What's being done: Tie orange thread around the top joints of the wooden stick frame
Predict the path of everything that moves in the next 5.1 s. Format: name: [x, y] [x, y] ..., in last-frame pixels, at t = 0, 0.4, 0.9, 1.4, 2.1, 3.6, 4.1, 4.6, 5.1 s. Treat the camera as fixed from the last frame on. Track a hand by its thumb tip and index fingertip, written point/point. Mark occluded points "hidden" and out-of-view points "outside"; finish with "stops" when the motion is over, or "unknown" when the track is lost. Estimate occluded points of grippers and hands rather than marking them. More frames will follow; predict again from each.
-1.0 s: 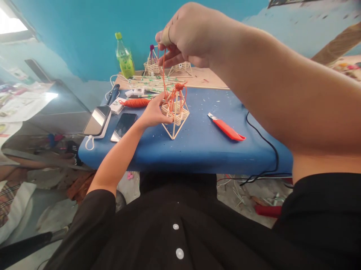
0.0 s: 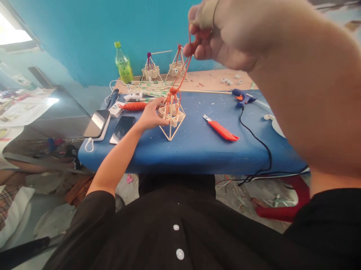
wooden stick pyramid frame: [171, 116] [172, 115] [172, 116] [172, 115] [172, 116] [170, 128] [171, 115] stops
orange thread: [184, 73] [190, 106] [187, 113] [186, 109] [187, 107] hidden [181, 105] [189, 108] [184, 110]
right hand: [189, 22]/[195, 18] [196, 78]/[204, 96] [197, 102]/[202, 106] [186, 107]/[190, 104] [184, 96]/[186, 96] [155, 102]/[164, 109] [186, 111]/[188, 116] [194, 103]/[198, 109] [186, 117]/[191, 120]

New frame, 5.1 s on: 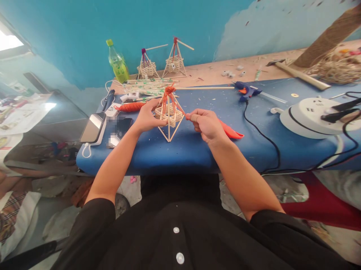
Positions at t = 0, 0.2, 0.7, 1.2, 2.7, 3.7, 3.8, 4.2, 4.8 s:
wooden stick pyramid frame: [170, 115] [169, 115] [169, 114] [169, 114] [173, 113] [174, 118] stops
orange thread: [181, 110] [185, 128] [182, 133] stops
left hand: [166, 122]/[168, 102] [165, 122]/[169, 102] [170, 123]/[168, 100] [167, 127]/[163, 94] [172, 104]/[173, 109] [174, 102]/[175, 105] [174, 101]/[175, 102] [174, 103]/[176, 100] [177, 103]/[179, 100]
right hand: [184, 116]/[189, 119] [188, 119]/[193, 123] [182, 124]/[190, 128] [184, 124]/[191, 129] [185, 126]/[188, 131] [176, 87]/[173, 88] [175, 88]/[172, 90] [177, 87]/[173, 94] [180, 89]/[178, 89]

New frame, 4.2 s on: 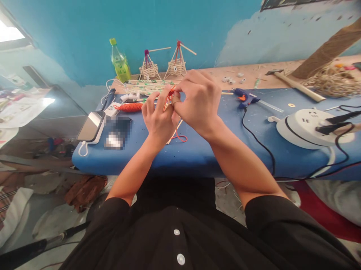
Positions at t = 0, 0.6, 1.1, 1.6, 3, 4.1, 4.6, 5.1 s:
wooden stick pyramid frame: [174, 122] [176, 121] [178, 118] [178, 117] [173, 120] [167, 117] [168, 118] [170, 119]
orange thread: [179, 137] [180, 136] [180, 137] [180, 137] [186, 115] [197, 100] [175, 81] hidden
left hand: [175, 106]/[177, 103] [177, 106]/[179, 104] [173, 106]/[176, 109] [171, 107]/[175, 111] [175, 106]/[176, 107] [172, 93]/[173, 91] [171, 93]/[175, 91] [168, 93]/[175, 89]
right hand: [179, 90]/[174, 97] [181, 92]/[179, 92] [181, 94]/[182, 92] [179, 94]/[177, 88] [184, 115]/[185, 114] [209, 106]/[214, 106] [176, 72]/[177, 73] unknown

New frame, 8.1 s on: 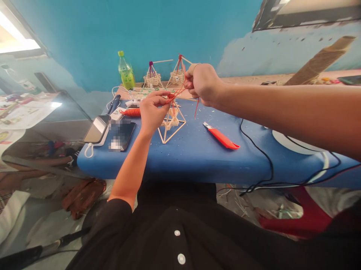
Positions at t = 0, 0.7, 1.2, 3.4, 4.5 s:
orange thread: [180, 92] [174, 88] [172, 95] [187, 87] [181, 111]
left hand: [169, 102]/[171, 105] [169, 103]/[170, 103] [170, 104]/[169, 104] [173, 97]/[176, 98] [173, 98]/[175, 98]
right hand: [181, 74]/[188, 78] [176, 79]/[179, 87] [165, 91]/[171, 92] [196, 84]/[201, 78] [183, 124]/[179, 130]

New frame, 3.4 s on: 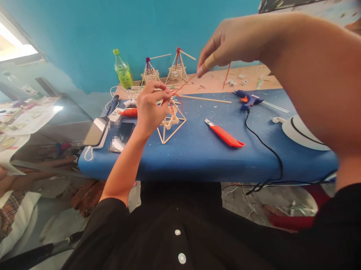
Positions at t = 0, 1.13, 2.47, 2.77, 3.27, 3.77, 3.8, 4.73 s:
orange thread: [185, 83] [179, 110] [176, 101] [178, 105] [173, 109] [174, 105] [175, 105] [166, 97]
left hand: [169, 96]/[174, 96] [170, 96]/[172, 96] [169, 98]/[172, 99] [170, 97]/[172, 99] [167, 98]/[172, 96] [168, 106]/[173, 106] [168, 106]/[174, 107] [164, 103]/[164, 106]
right hand: [194, 80]/[199, 72] [183, 123]/[179, 129] [165, 95]/[168, 97] [180, 109]/[181, 116] [177, 129]/[170, 129] [167, 132]/[164, 128] [167, 133]/[164, 129] unknown

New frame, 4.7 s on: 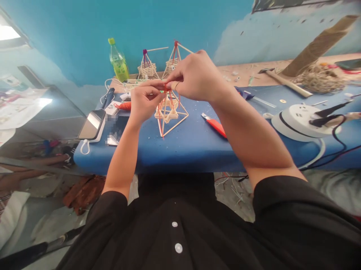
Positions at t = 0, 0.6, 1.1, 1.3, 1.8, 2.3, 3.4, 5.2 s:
orange thread: [166, 89] [169, 84] [172, 86] [171, 85] [178, 84] [191, 90] [164, 99] [176, 99]
left hand: [164, 95]/[163, 98] [169, 78]/[161, 82] [176, 83]/[169, 84] [171, 83]/[166, 85] [170, 93]/[177, 87] [173, 93]/[179, 85] unknown

